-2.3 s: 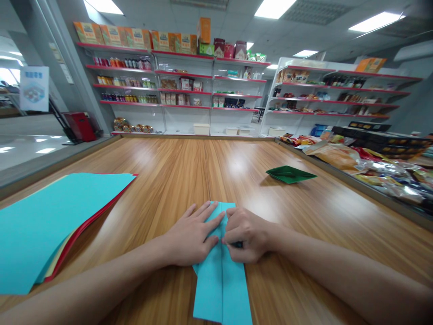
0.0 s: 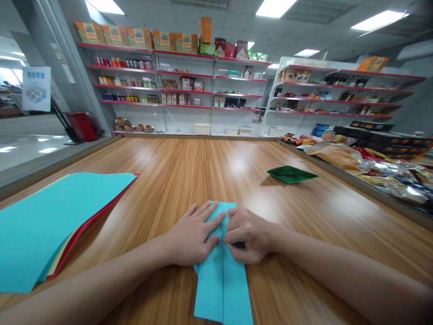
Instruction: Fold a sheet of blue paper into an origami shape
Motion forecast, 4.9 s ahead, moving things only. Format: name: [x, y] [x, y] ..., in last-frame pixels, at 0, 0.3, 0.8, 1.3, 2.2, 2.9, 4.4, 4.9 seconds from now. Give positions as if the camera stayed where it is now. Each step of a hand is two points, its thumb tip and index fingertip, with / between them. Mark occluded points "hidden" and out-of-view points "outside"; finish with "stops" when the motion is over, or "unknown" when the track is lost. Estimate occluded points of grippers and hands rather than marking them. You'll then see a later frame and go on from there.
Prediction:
folded blue paper sheet: [223, 257] [223, 257] [222, 257] [223, 258] [217, 266] [218, 265] [229, 249] [224, 250]
right hand: [231, 246]/[243, 249] [232, 245]/[243, 248] [230, 245]/[243, 248] [230, 247]/[237, 251] [234, 242]/[237, 247] [235, 231]/[238, 237] [232, 206]/[238, 208] [222, 218]/[226, 214]

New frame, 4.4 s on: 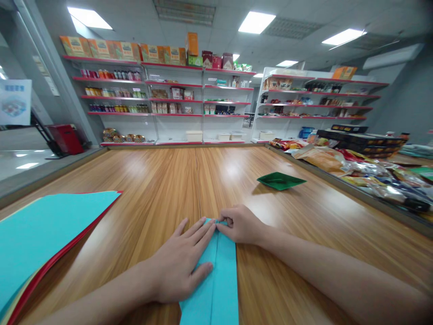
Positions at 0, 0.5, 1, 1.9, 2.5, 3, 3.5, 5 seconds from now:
folded blue paper sheet: [214, 278] [207, 281] [204, 279] [207, 271] [207, 273] [205, 276] stops
left hand: [215, 265]/[219, 225] [206, 243]/[215, 241] [199, 246]/[209, 235] [200, 242]/[204, 218] [203, 250]/[203, 218] [205, 256]/[203, 217] unknown
right hand: [219, 223]/[226, 226] [207, 240]/[213, 234] [208, 239]/[211, 234] [212, 248]/[209, 250] [213, 265]/[217, 268] [212, 282]/[224, 283] [217, 320]/[233, 313] outside

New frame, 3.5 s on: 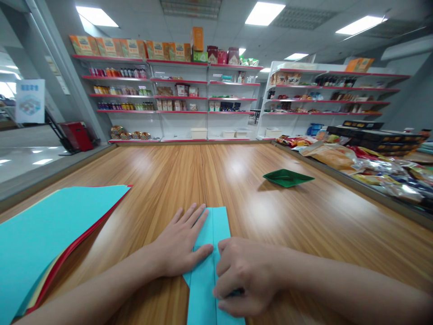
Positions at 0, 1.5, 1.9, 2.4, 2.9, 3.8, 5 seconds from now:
folded blue paper sheet: [213, 265] [213, 266] [213, 266] [213, 268] [214, 268] [215, 277] [216, 279]
right hand: [226, 306]/[241, 300] outside [221, 291]/[233, 294] [218, 254]/[228, 261] [218, 253]/[229, 259] [221, 247]/[232, 253] [222, 224]/[229, 230]

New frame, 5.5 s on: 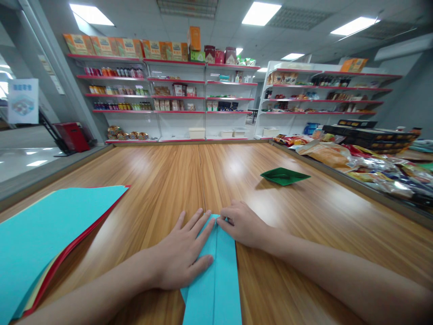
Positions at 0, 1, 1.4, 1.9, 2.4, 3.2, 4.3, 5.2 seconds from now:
right hand: [219, 219]/[227, 226] [220, 220]/[225, 224] [222, 221]/[228, 227] [222, 226]/[227, 229] [223, 235]/[229, 238] [227, 257]/[238, 258] [226, 272]/[236, 274] [228, 289]/[240, 288]

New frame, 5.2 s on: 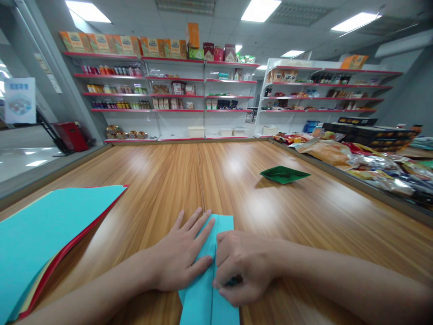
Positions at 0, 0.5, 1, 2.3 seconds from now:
folded blue paper sheet: [211, 274] [210, 275] [208, 265] [194, 213]
right hand: [225, 291]/[238, 290] [224, 307]/[238, 302] [221, 308]/[236, 303] [220, 217]/[216, 200]

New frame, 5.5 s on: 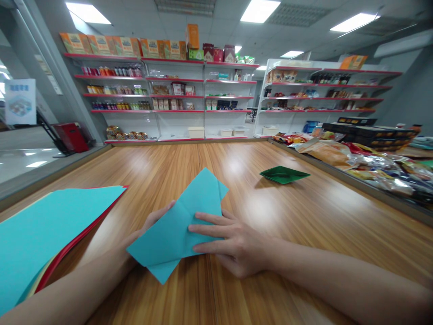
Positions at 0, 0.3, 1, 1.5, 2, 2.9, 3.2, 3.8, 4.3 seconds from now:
folded blue paper sheet: [180, 226] [190, 222] [193, 205] [192, 212] [182, 215] [167, 273] [165, 267] [166, 278] [191, 263]
right hand: [219, 251]/[196, 253] [217, 239]/[198, 215] [216, 244]/[198, 212] [221, 229]/[200, 217] [212, 232]/[205, 216] [211, 229]/[214, 232] [215, 221]/[218, 226] [213, 229]/[216, 232] [207, 271]/[184, 238]

